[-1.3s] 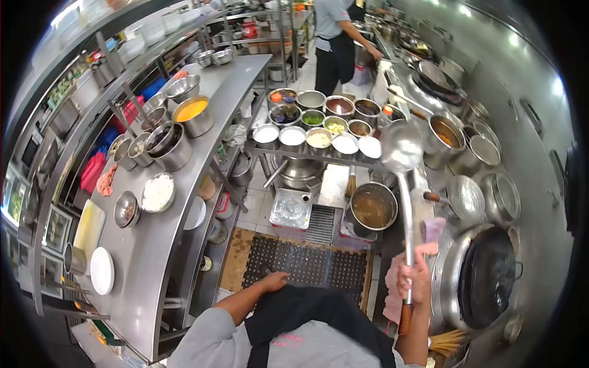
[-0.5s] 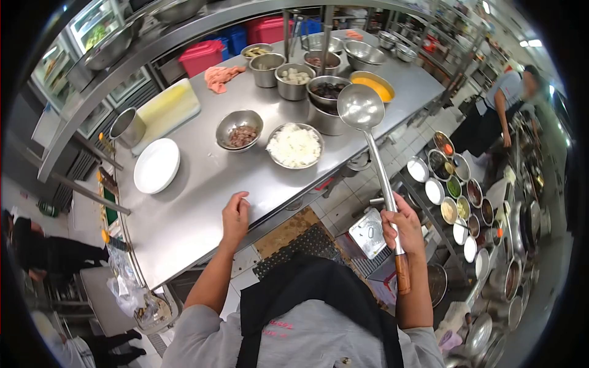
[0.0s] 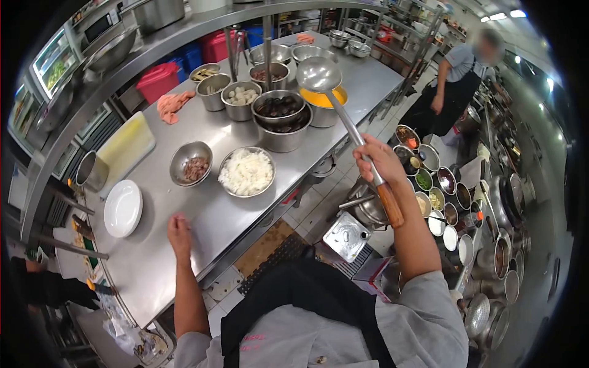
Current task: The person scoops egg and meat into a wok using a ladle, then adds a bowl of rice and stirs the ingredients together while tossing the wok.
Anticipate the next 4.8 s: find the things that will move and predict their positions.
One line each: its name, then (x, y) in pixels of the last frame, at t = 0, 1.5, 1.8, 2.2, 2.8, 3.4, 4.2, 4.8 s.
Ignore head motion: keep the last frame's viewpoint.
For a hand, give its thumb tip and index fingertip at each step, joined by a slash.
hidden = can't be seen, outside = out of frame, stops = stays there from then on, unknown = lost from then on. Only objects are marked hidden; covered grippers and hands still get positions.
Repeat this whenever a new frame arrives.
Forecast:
steel ladle with wooden handle: (351, 129) (372, 111) (379, 120) (391, 190) (416, 326) outside outside outside
small steel bowl for diced meat: (190, 164) (261, 156) (323, 152) (334, 141) (402, 251) (446, 354) (442, 336) (462, 342)
left hand: (180, 216)/(182, 214) (237, 171)/(240, 165) (306, 156)/(305, 157) (325, 151)/(320, 153) (388, 250)/(384, 247) (442, 349)/(442, 350) (446, 328)/(446, 329) (470, 330)/(469, 330)
right hand: (360, 147)/(353, 142) (380, 112)/(382, 118) (390, 124)/(392, 130) (403, 208)/(397, 198) (408, 348)/(412, 334) outside outside outside

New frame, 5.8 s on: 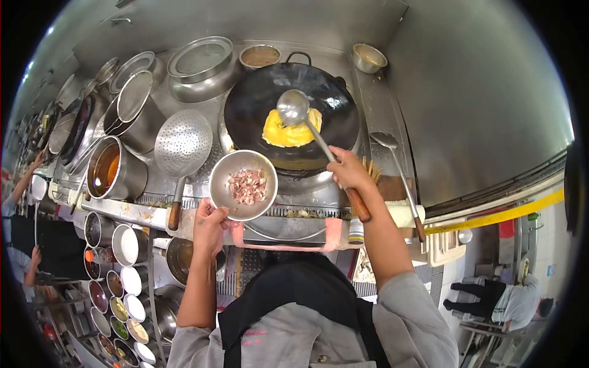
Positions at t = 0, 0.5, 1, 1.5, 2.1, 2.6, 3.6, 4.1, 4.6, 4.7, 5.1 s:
steel ladle with wooden handle: (323, 145) (328, 139) (317, 141) (323, 147) (344, 147) (318, 139) (332, 130) (331, 139) (343, 147) stops
small steel bowl for diced meat: (243, 185) (246, 169) (243, 158) (247, 136) (279, 98) (242, 124) (209, 259) (201, 361) outside outside outside
left hand: (224, 207)/(222, 200) (224, 191)/(222, 168) (228, 183)/(225, 164) (233, 156)/(226, 133) (266, 122)/(276, 92) (235, 144)/(222, 127) (217, 283)/(202, 268) outside/(200, 365) outside outside outside
right hand: (330, 167)/(328, 151) (345, 163)/(341, 142) (333, 161)/(328, 143) (344, 169)/(341, 149) (366, 176)/(359, 157) (338, 162)/(335, 139) (355, 159)/(351, 137) (325, 198)/(319, 183) (331, 241)/(323, 233) (332, 246)/(324, 236) (307, 272)/(299, 263)

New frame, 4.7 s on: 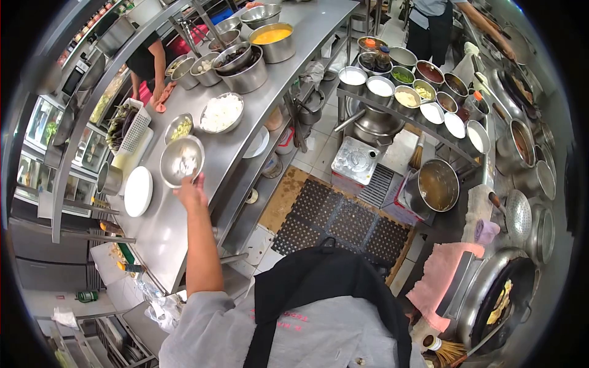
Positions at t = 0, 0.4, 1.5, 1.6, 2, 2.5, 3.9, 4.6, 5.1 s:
steel ladle with wooden handle: (487, 338) (487, 338) (493, 339) (495, 340) (495, 344) (501, 341) outside stops
small steel bowl for diced meat: (182, 161) (170, 179) hidden hidden hidden hidden hidden hidden hidden
large black wok: (506, 302) (506, 302) (507, 307) (508, 307) (506, 304) (510, 304) (513, 311) (520, 313) (519, 313)
left hand: (189, 174)/(178, 173) (200, 168)/(202, 168) (496, 311)/(496, 306) (498, 314)/(497, 307) (489, 319)/(490, 309) (492, 321)/(493, 312) (498, 315)/(498, 307) (504, 324)/(505, 314) (498, 319)/(499, 308)
right hand: (400, 316)/(410, 312) (411, 294)/(420, 289) (480, 346)/(487, 344) (482, 351)/(490, 343) (483, 352)/(497, 349) (487, 351)/(492, 346) (398, 318)/(394, 318) (398, 309)/(397, 310) (397, 312)/(397, 311)

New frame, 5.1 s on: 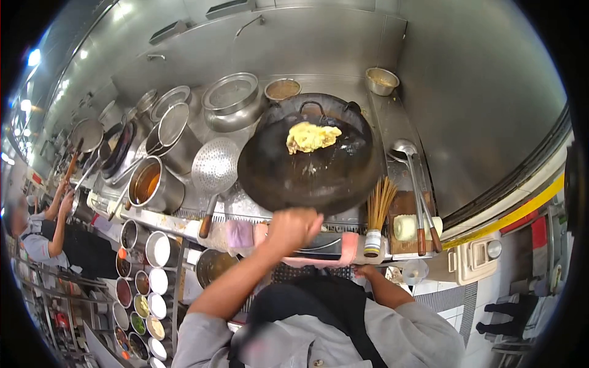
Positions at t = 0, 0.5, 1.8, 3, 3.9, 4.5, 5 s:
large black wok: (309, 164) (313, 141) (307, 156) (313, 144) stops
left hand: (322, 219)/(308, 225) (320, 187)/(311, 191) (338, 195)/(325, 197) (326, 186)/(317, 191) (244, 326)/(242, 328) outside outside
right hand: (352, 268)/(350, 266) (353, 264)/(350, 266) (356, 268)/(353, 263) (355, 271)/(352, 270) (314, 256)/(314, 258) (275, 313)/(277, 313) (261, 338)/(263, 337)

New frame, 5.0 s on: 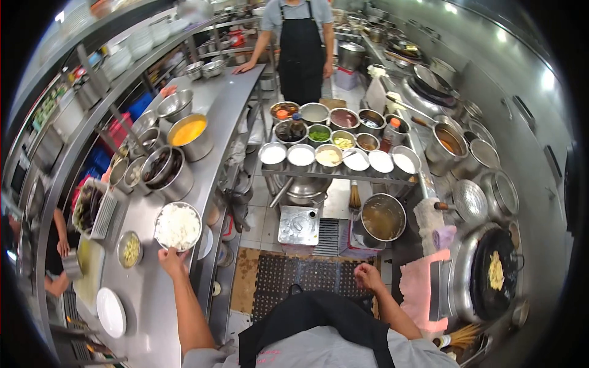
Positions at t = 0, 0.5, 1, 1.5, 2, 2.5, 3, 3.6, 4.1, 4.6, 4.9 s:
steel bowl for white rice: (178, 227) (346, 228) (478, 258) (525, 264) (523, 265) (520, 268) (516, 267) (523, 253) (354, 229) (179, 239) (179, 239)
left hand: (174, 247)/(170, 249) (322, 240)/(318, 238) (461, 251)/(459, 250) (449, 256)/(447, 256) (446, 263)/(445, 263) (448, 266)/(448, 264) (444, 267)/(444, 266) (404, 271)/(406, 267) (290, 298)/(292, 300) (264, 329)/(264, 329) (266, 316)/(267, 317)
right hand: (356, 272)/(355, 273) (384, 249)/(379, 248) (473, 277)/(471, 277) (520, 275)/(520, 276) (522, 277)/(523, 278) (520, 278)/(520, 277) (518, 273)/(517, 272) (524, 268)/(523, 266) (371, 231)/(370, 231) (218, 243)/(219, 248) (307, 259)/(311, 267)

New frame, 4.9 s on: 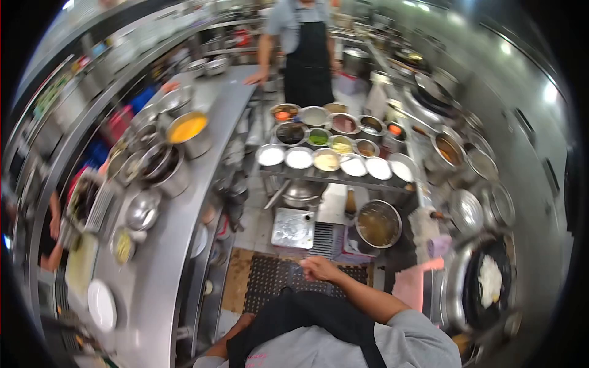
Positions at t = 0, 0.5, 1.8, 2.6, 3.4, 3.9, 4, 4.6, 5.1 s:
steel ladle with wooden handle: outside outside (487, 306) (485, 312) (490, 309) (510, 301) (518, 295) (521, 290) (530, 279)
left hand: (257, 317)/(258, 318) (325, 270)/(327, 267) (481, 302)/(479, 296) (469, 309)/(467, 300) (480, 299)/(478, 292) stops
right hand: (300, 262)/(304, 270) (465, 343)/(466, 345) (487, 311)/(492, 308) (484, 321)/(493, 315) (491, 309)/(492, 309) (525, 324)/(522, 308) (535, 314)/(533, 302) (545, 287)/(541, 293) (552, 263)/(548, 269)

